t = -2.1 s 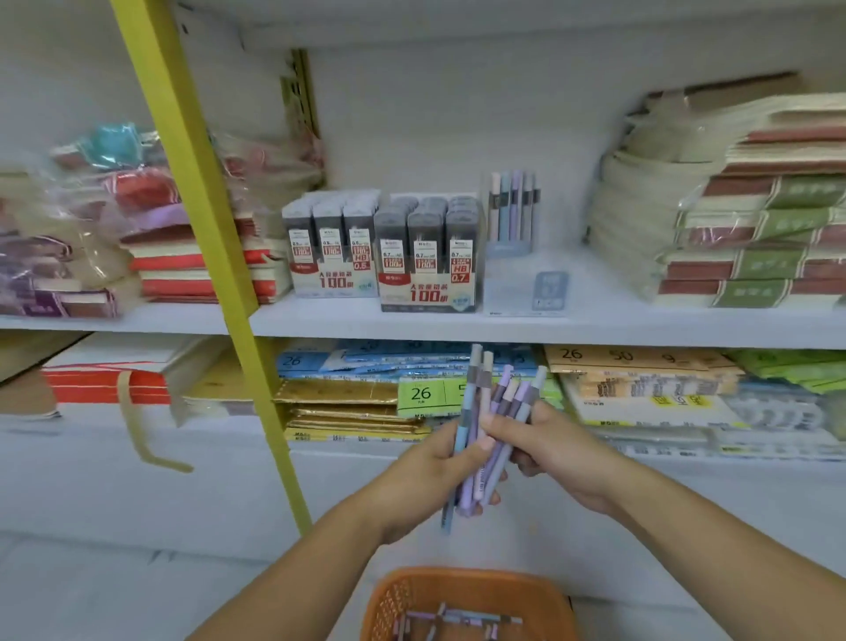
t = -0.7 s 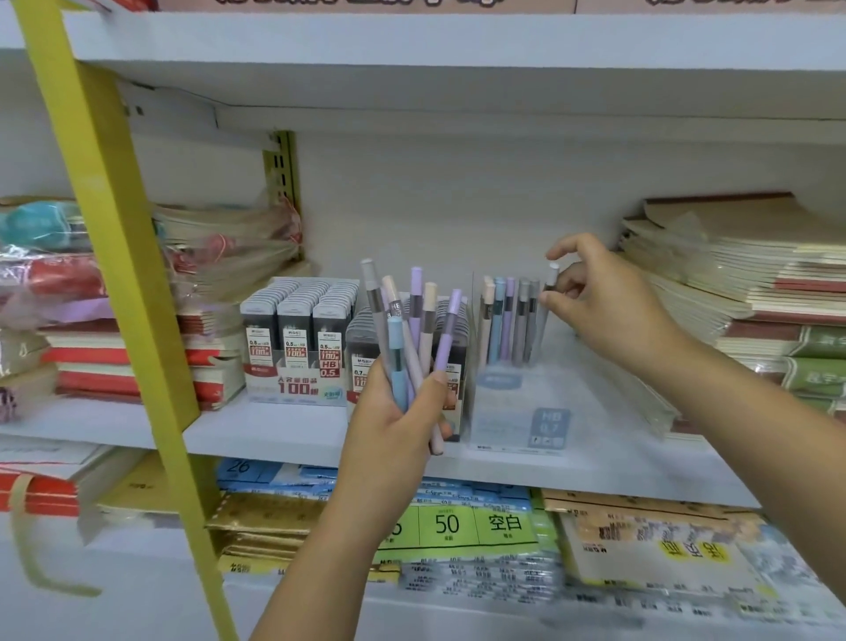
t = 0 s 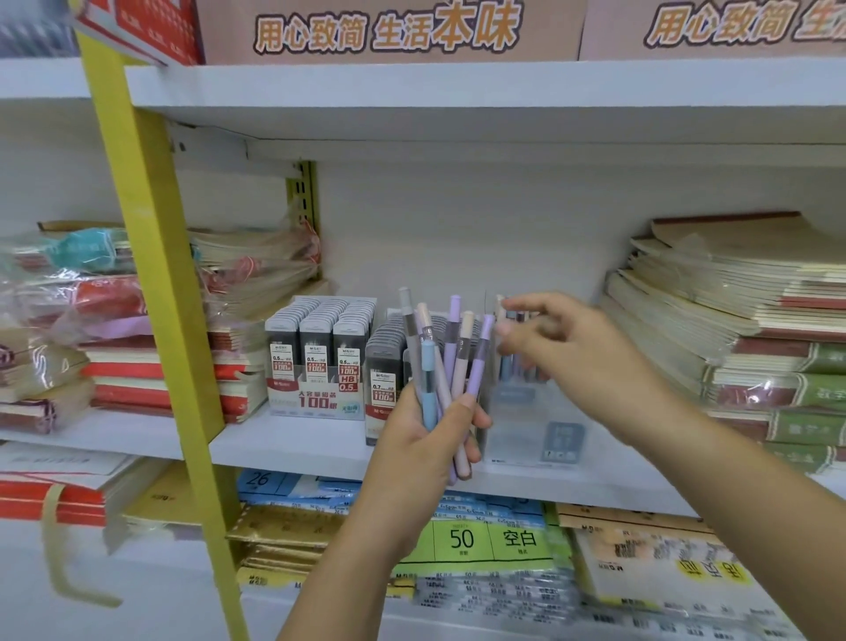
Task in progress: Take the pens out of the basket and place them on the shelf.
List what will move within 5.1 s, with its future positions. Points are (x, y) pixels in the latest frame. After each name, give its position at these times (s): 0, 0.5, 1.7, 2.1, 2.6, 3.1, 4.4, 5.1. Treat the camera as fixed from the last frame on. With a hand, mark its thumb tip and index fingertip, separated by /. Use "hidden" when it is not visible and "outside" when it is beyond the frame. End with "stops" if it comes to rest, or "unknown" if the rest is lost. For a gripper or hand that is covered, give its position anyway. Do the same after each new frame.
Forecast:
bunch of pastel pens: (443, 377) (430, 367) (435, 371) (425, 373) (419, 368) (421, 370) (425, 371) (438, 371)
purple pen: (477, 367) (546, 302) hidden (517, 351) (517, 351) (517, 351) (526, 337) (519, 341)
pale pink pen: (461, 359) (452, 357) (466, 367) (525, 312) (513, 335) (501, 346) stops
pale pink pen: (439, 377) (428, 360) (437, 374) (427, 372) (423, 365) (424, 370) (438, 354) (457, 356)
purple pen: (451, 344) (442, 344) (456, 351) (444, 354) (437, 353) (441, 354) (429, 363) (443, 365)
grey pen: (412, 344) (408, 341) (414, 334) (407, 341) (403, 341) (404, 341) (417, 337) (430, 338)
light blue pen: (430, 383) (421, 380) (420, 383) (415, 385) (410, 384) (410, 386) (417, 386) (426, 388)
left hand: (466, 389)/(475, 404) (450, 387)/(460, 397) (465, 390)/(471, 390) (455, 389)/(466, 394) (440, 390)/(455, 388) (443, 390)/(454, 384) (444, 387)/(461, 381) (457, 388)/(481, 378)
right hand: (498, 322)/(494, 306) (561, 258)/(566, 241) (472, 330)/(464, 309) (565, 259)/(570, 245) (513, 304)/(520, 289) (499, 320)/(507, 311) (523, 316)/(530, 294) (528, 296)/(521, 299)

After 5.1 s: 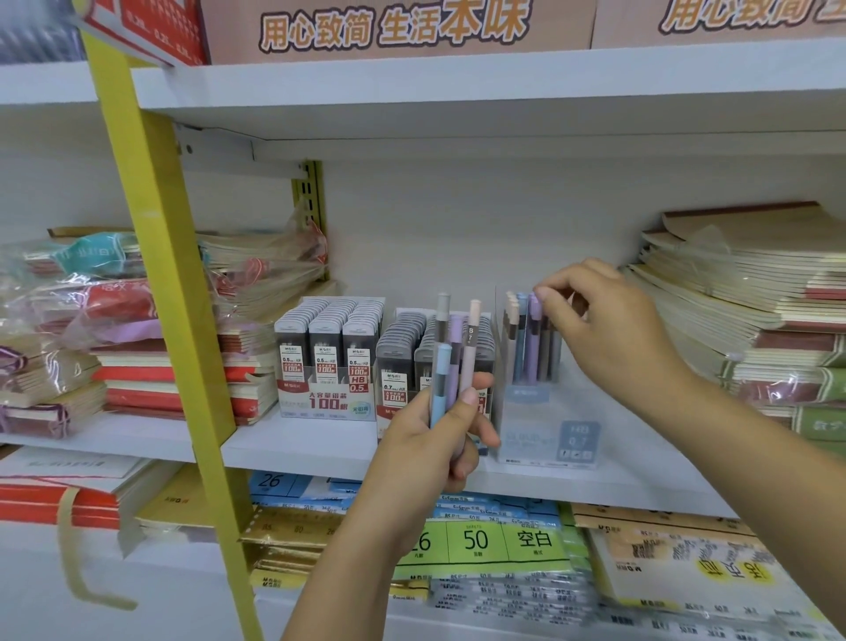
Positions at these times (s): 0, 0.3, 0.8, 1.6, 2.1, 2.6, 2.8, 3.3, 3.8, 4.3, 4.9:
pale pink pen: (469, 354) (489, 363) (539, 331) (512, 348) stops
purple pen: (455, 363) (473, 367) (457, 367) (466, 367) (512, 334) (545, 334) (541, 336) (539, 345) stops
grey pen: (442, 337) (465, 336) (443, 350) (443, 354) (448, 346) (456, 355) (457, 354) (465, 355) (558, 306) (562, 335) (551, 332)
light blue pen: (439, 387) (454, 393) (429, 385) (425, 388) (430, 384) (432, 388) (432, 388) (434, 389) (446, 391) (469, 385) (464, 379)
left hand: (470, 387)/(495, 377) (487, 396)/(511, 390) (462, 385)/(476, 397) (458, 390)/(484, 393) (470, 386)/(489, 374) (456, 385)/(485, 388) (457, 386)/(484, 389) (463, 388)/(490, 385) (486, 406)/(497, 396) (476, 400)/(493, 399) (471, 391)/(489, 381)
right hand: (540, 292)/(533, 295) (489, 335)/(484, 302) (545, 299)/(551, 277) (509, 326)/(507, 303) (534, 289)/(540, 261) (545, 309)/(544, 291) (538, 319)/(542, 291) (528, 321)/(542, 314) (586, 258)/(590, 239) (559, 307)/(564, 293) (541, 302)/(560, 282)

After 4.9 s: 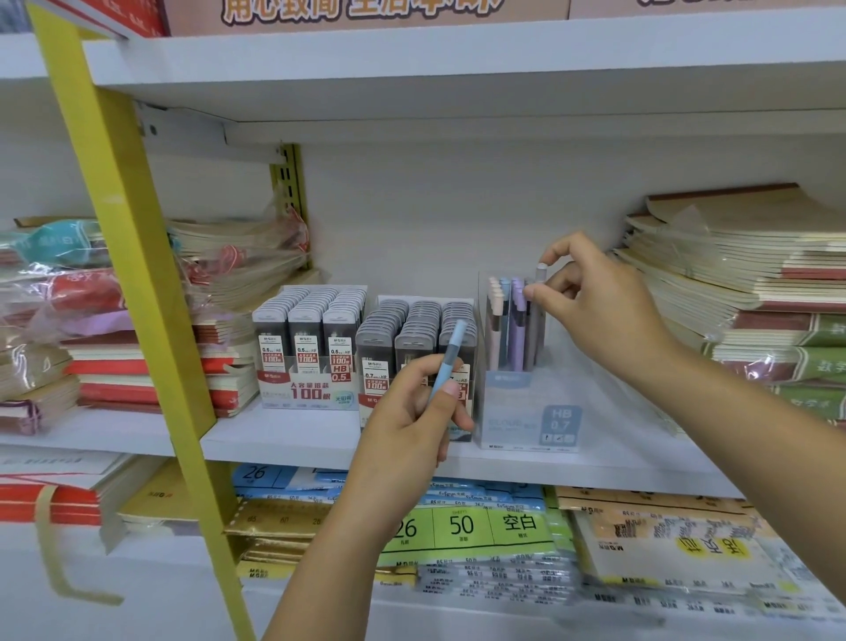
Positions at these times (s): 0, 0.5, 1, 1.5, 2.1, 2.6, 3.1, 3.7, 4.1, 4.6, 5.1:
light blue pen: (446, 366) (448, 355) (561, 253) (509, 321) (505, 329) hidden hidden hidden hidden hidden hidden
bunch of pastel pens: hidden hidden hidden hidden hidden hidden outside outside outside outside (465, 607)
purple pen: hidden hidden hidden hidden hidden hidden outside outside outside outside (506, 627)
light blue pen: hidden hidden hidden hidden hidden hidden outside outside outside outside (474, 558)
left hand: (453, 378)/(470, 367) (452, 370)/(475, 363) (494, 365)/(479, 312) (486, 390)/(485, 357) (486, 393)/(486, 359) (478, 457)/(480, 428) outside outside outside outside (494, 624)/(503, 621)
right hand: (524, 287)/(542, 267) (534, 286)/(529, 287) (573, 199)/(607, 175) (500, 286)/(518, 267) (541, 256)/(519, 256) (598, 381)/(566, 372) outside outside outside outside (519, 589)/(518, 565)

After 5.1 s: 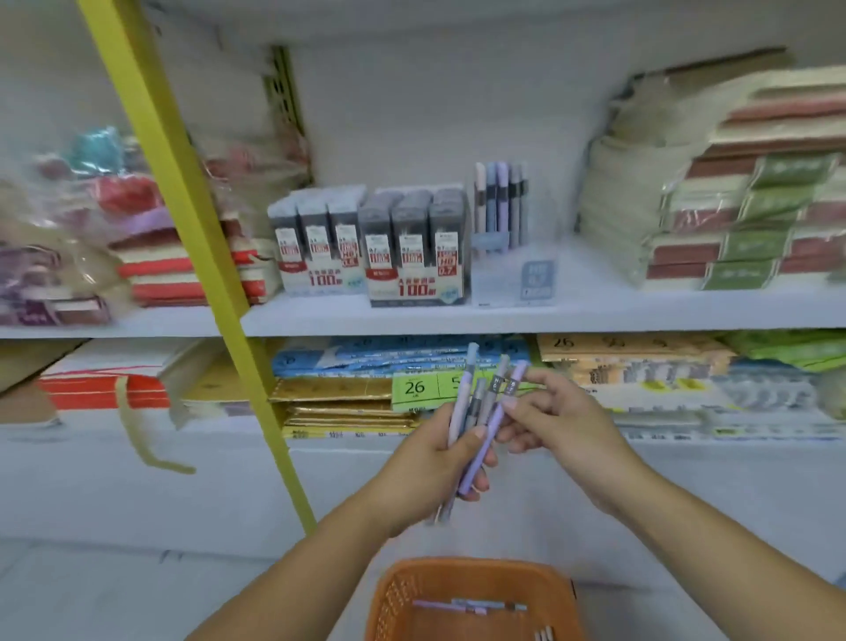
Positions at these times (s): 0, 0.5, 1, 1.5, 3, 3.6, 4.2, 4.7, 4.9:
bunch of pastel pens: (463, 423) (447, 272) (437, 244) (431, 250) (436, 254) (453, 258) stops
purple pen: (493, 427) (546, 146) (514, 190) (507, 201) (504, 207) stops
grey pen: hidden (460, 238) (453, 222) (446, 227) (522, 191) (516, 194) (510, 197) hidden hidden
grey pen: hidden hidden (438, 236) (433, 243) (447, 238) (469, 253) (521, 188) (516, 206) (516, 207)
light blue pen: (467, 383) (434, 241) (416, 209) (410, 213) (433, 225) (460, 224) (455, 230) stops
purple pen: hidden hidden hidden hidden (429, 240) (448, 243) stops
pale pink pen: hidden hidden (427, 252) (421, 259) (425, 259) (438, 260) (438, 264) stops
left hand: (482, 423)/(490, 423) (455, 260)/(463, 283) (449, 244)/(466, 268) (442, 248)/(456, 274) (448, 248)/(473, 257) (473, 246)/(496, 247) (461, 253)/(481, 245) stops
right hand: (502, 401)/(501, 384) (553, 123)/(573, 55) (508, 181)/(511, 139) (506, 199)/(500, 168) (514, 168)/(523, 138) (465, 214)/(459, 192) (520, 165)/(517, 145) (509, 188)/(511, 171) (515, 189)/(509, 168)

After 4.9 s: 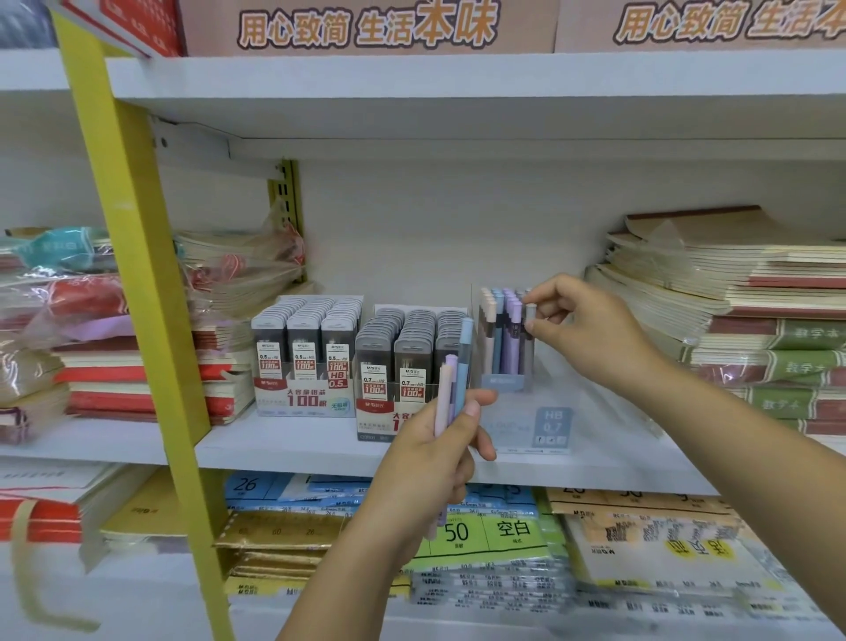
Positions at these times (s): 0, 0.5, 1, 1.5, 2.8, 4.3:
bunch of pastel pens: (451, 394) (455, 409) (427, 399) (427, 396) hidden hidden
light blue pen: (463, 367) (498, 360) (501, 333) (498, 336) (498, 338) hidden
purple pen: (451, 389) (463, 393) (434, 386) (435, 382) (525, 334) hidden
pale pink pen: (443, 410) (452, 412) (424, 403) (421, 402) (429, 395) (507, 341)
left hand: (472, 400)/(495, 390) (486, 403)/(508, 395) (446, 401)/(466, 397) (447, 392)/(474, 385) (445, 394)/(470, 405) (475, 393)/(473, 371)
right hand: (525, 321)/(521, 302) (515, 308)/(504, 292) (499, 304)/(494, 296) (495, 303)/(502, 292) (520, 304)/(521, 288) (514, 359)/(496, 341)

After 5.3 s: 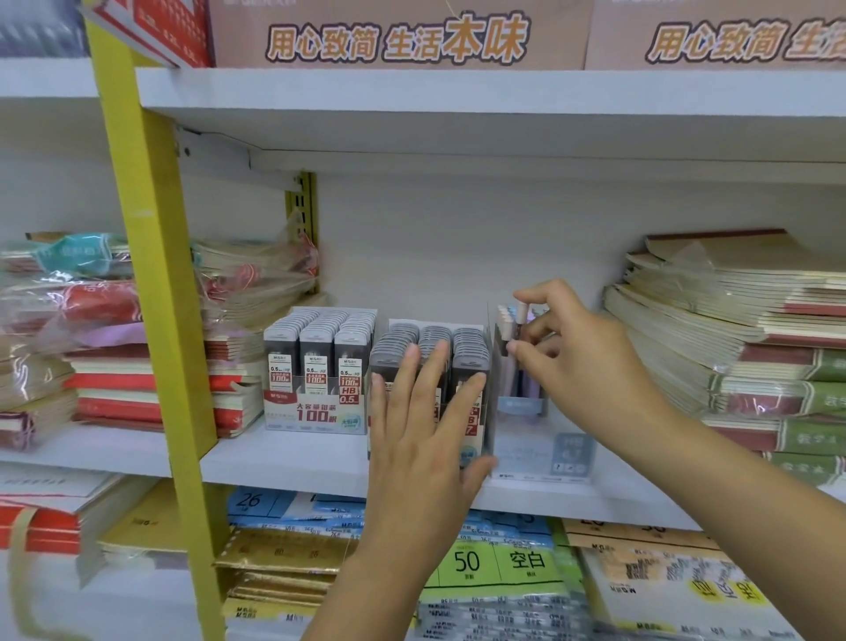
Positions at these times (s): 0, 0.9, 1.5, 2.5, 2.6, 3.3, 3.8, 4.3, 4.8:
bunch of pastel pens: hidden outside outside outside outside outside outside outside (485, 553)
pale pink pen: hidden hidden hidden hidden hidden hidden hidden outside (544, 515)
left hand: (492, 453)/(473, 370) outside outside outside outside outside outside outside/(526, 625) (481, 514)/(492, 515)
right hand: (507, 344)/(509, 296) outside outside outside outside outside outside outside (527, 544)/(533, 495)

